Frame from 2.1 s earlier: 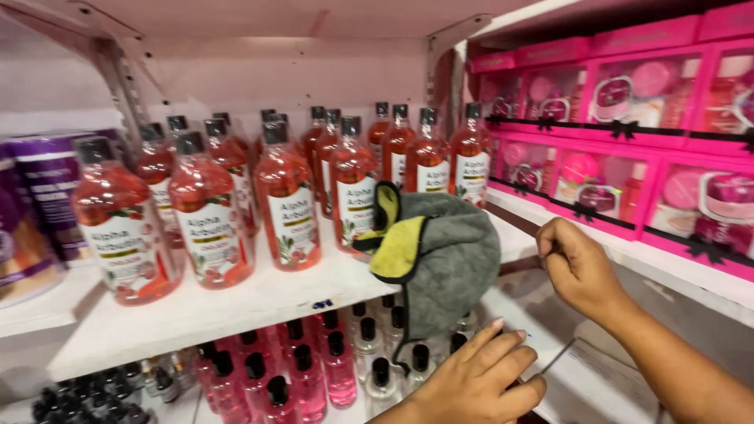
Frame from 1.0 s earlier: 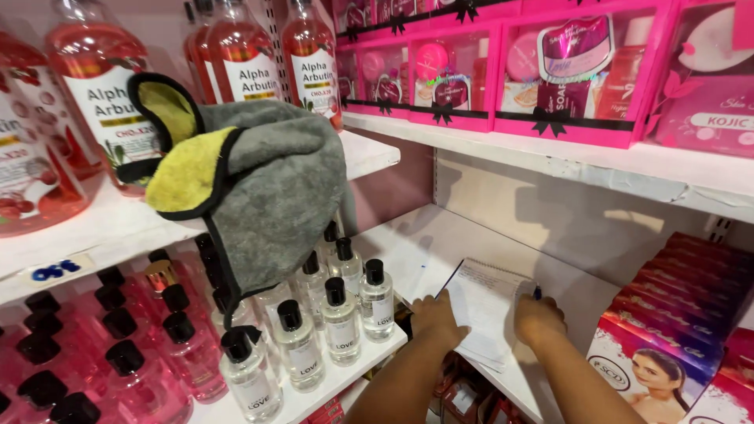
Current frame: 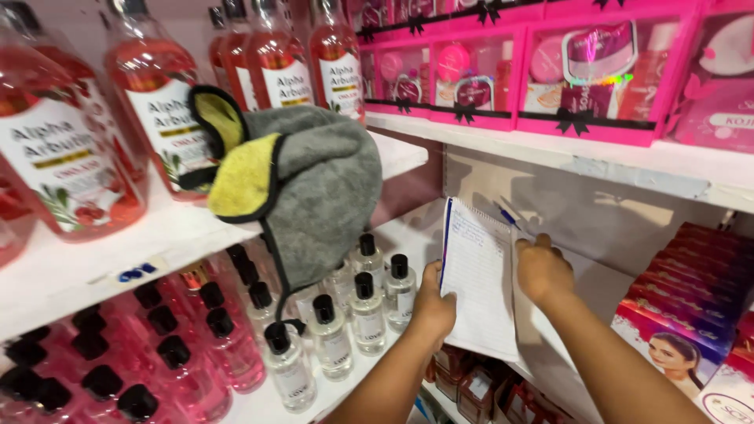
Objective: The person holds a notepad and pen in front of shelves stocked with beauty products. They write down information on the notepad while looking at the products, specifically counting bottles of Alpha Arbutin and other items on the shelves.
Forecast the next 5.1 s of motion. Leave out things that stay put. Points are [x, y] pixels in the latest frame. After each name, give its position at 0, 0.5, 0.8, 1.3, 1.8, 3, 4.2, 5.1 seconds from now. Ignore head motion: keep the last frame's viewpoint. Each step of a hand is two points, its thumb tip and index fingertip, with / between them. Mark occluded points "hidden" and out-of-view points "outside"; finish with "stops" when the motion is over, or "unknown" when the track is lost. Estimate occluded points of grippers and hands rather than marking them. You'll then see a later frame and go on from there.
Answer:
white spiral notepad: [481, 278] [440, 220] [358, 101] [334, 98] [302, 101] [299, 135] [295, 138] outside
blue and clear ballpoint pen: [518, 226] hidden hidden hidden hidden hidden outside outside
left hand: [455, 296]/[446, 266] [357, 285]/[350, 209] [225, 199]/[198, 105] [181, 99]/[201, 60] [131, 89]/[163, 49] [134, 115]/[159, 83] [145, 122]/[158, 74] [257, 28]/outside
right hand: [528, 260]/[522, 251] [498, 241]/[477, 238] [455, 103]/[445, 123] [422, 78]/[401, 96] [401, 85]/[405, 92] [379, 95]/[364, 95] [344, 40]/[336, 40] [274, 82]/[290, 16]

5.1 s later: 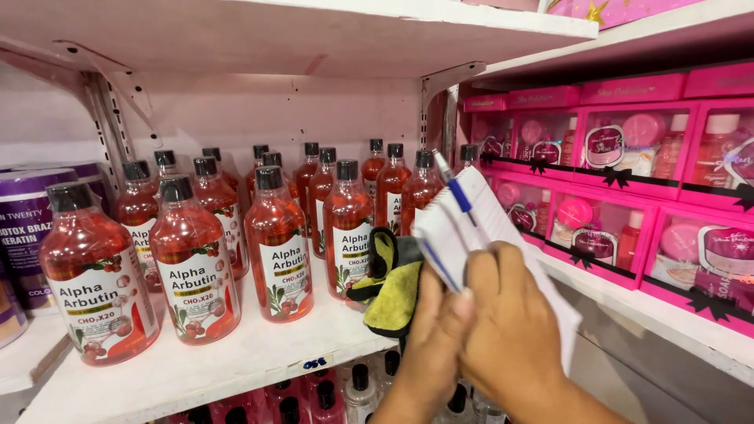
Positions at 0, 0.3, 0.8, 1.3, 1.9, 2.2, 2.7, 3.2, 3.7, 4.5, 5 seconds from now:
white spiral notepad: [501, 250] [473, 304] [457, 300] [443, 303] [427, 313] [428, 336] [403, 338] stops
blue and clear ballpoint pen: [467, 210] [467, 263] [513, 174] [509, 177] [519, 221] [582, 189] [433, 250] [446, 277] [451, 253] [443, 255] [448, 250]
left hand: [472, 299]/[451, 241] [390, 267]/[405, 248] [380, 260]/[389, 232] [361, 227]/[378, 222] [374, 270]/[373, 243] [385, 289]/[387, 262] [383, 296]/[384, 272] [385, 296]/[381, 270] stops
right hand: [459, 296]/[473, 265] [464, 324]/[466, 261] [509, 236]/[496, 233] [498, 235]/[493, 234] [518, 233]/[503, 197] [558, 211]/[559, 197] [420, 237]/[409, 239] [373, 252]/[389, 242] [375, 233]/[393, 254] [370, 232]/[384, 253] [372, 234]/[385, 253]

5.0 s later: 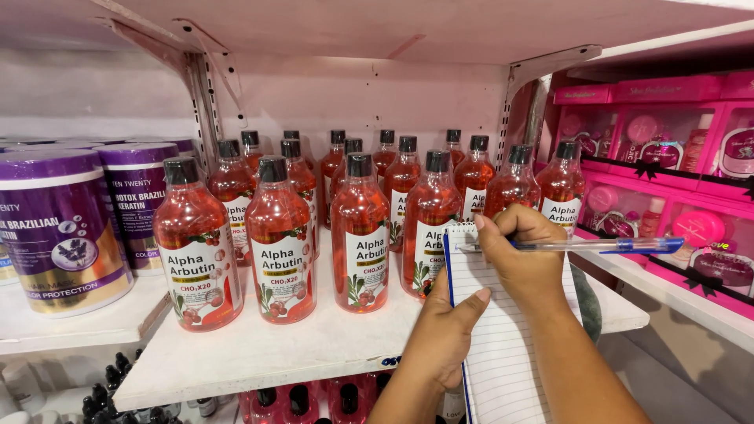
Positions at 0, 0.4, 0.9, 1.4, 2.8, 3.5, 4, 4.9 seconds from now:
blue and clear ballpoint pen: [577, 246] [576, 243] [582, 239] [581, 241] [569, 257] [583, 236] [584, 238] [596, 275]
right hand: [480, 221]/[495, 244] [479, 224]/[499, 245] [484, 222]/[504, 244] [485, 220]/[503, 241] [491, 229]/[477, 248] [484, 216]/[506, 240] [480, 218]/[503, 240] [514, 212]/[507, 213]

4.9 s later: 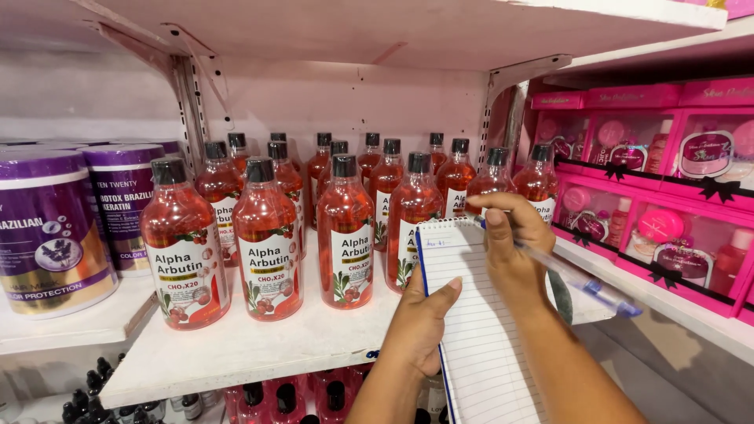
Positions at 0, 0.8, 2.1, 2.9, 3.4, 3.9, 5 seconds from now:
white spiral notepad: [485, 327] [456, 322] [392, 256] [404, 355] [420, 361] [465, 313] [281, 362]
blue and clear ballpoint pen: [563, 271] [506, 260] [562, 307] [591, 302] [602, 297] [637, 350] [422, 315]
left hand: [461, 283]/[454, 257] [410, 279]/[420, 251] [291, 201]/[308, 181] [383, 235]/[409, 228] [414, 271]/[444, 267] [403, 270]/[438, 273] [199, 301]/[213, 250]
right hand: [490, 213]/[484, 213] [432, 211]/[436, 194] [512, 269]/[484, 267] [544, 255]/[518, 244] [525, 257]/[529, 236] [545, 277]/[562, 249] [349, 264]/[373, 237]

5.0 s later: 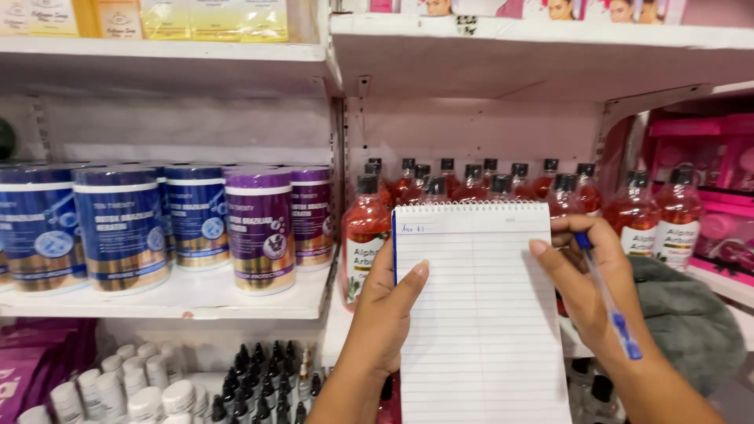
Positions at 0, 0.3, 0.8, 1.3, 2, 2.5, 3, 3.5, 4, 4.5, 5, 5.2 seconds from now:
white spiral notepad: [481, 318] [433, 323] [357, 339] [301, 328] [221, 294] [203, 294] [203, 332] [247, 341] [279, 344] [277, 356] [266, 353] [271, 353]
blue and clear ballpoint pen: [604, 289] [531, 293] [393, 334] [240, 241] [192, 163] [112, 233] [94, 193] [142, 222] [181, 241] [127, 301] [187, 263] [238, 256]
left hand: [427, 265]/[422, 233] [379, 272]/[379, 241] [315, 288]/[322, 254] [241, 296]/[249, 261] [144, 277]/[149, 253] [134, 275]/[132, 247] [109, 292]/[109, 257] [166, 297]/[171, 261] [203, 306]/[211, 270] [203, 329]/[207, 293] [186, 322]/[195, 280] [190, 325]/[198, 281]
right hand: [536, 247]/[549, 228] [481, 248]/[510, 228] [371, 282]/[359, 270] [303, 195]/[283, 175] [261, 184]/[258, 179] [170, 270]/[172, 248] [175, 237]/[170, 206] [213, 268]/[210, 240] [243, 285]/[241, 253] [195, 338]/[188, 306] [232, 305]/[232, 276] [269, 306]/[271, 284]

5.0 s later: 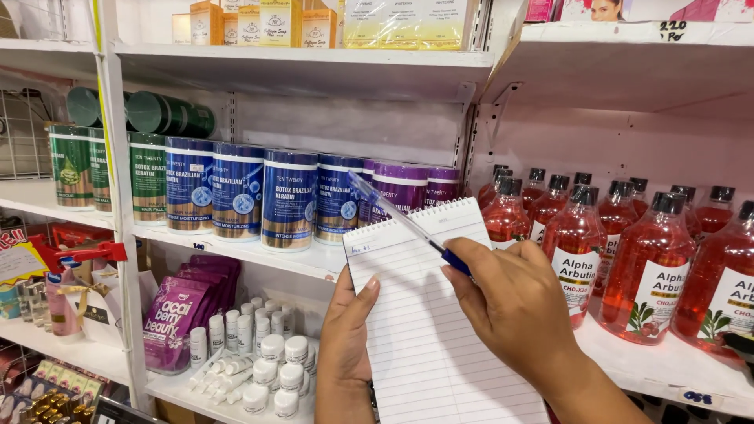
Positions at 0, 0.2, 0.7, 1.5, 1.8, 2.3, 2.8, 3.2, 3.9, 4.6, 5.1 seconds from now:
white spiral notepad: [434, 324] [440, 324] [480, 330] [578, 368] [567, 376] [562, 389] [574, 401] [591, 402] [592, 400] [593, 407] [592, 406]
blue and clear ballpoint pen: [415, 227] [440, 230] [720, 170] [647, 321] [650, 311] [650, 313] [666, 314] [654, 311] [654, 317] [648, 313] [656, 317]
left hand: [375, 282]/[375, 250] [381, 284]/[379, 251] [414, 289]/[414, 260] [541, 316]/[529, 277] [536, 336]/[527, 278] [527, 328]/[531, 306] [534, 329]/[544, 313] [540, 332]/[550, 310] [546, 330]/[551, 311] [551, 340]/[551, 310] [552, 342]/[553, 315]
right hand: [445, 268]/[452, 244] [462, 278]/[466, 259] [700, 193]/[672, 207] [558, 269]/[564, 250] [577, 257]/[562, 255] [554, 279]/[565, 299] [549, 285]/[574, 311] [540, 285]/[564, 310] [537, 290]/[557, 298] [537, 287]/[558, 310] [542, 290]/[560, 312]

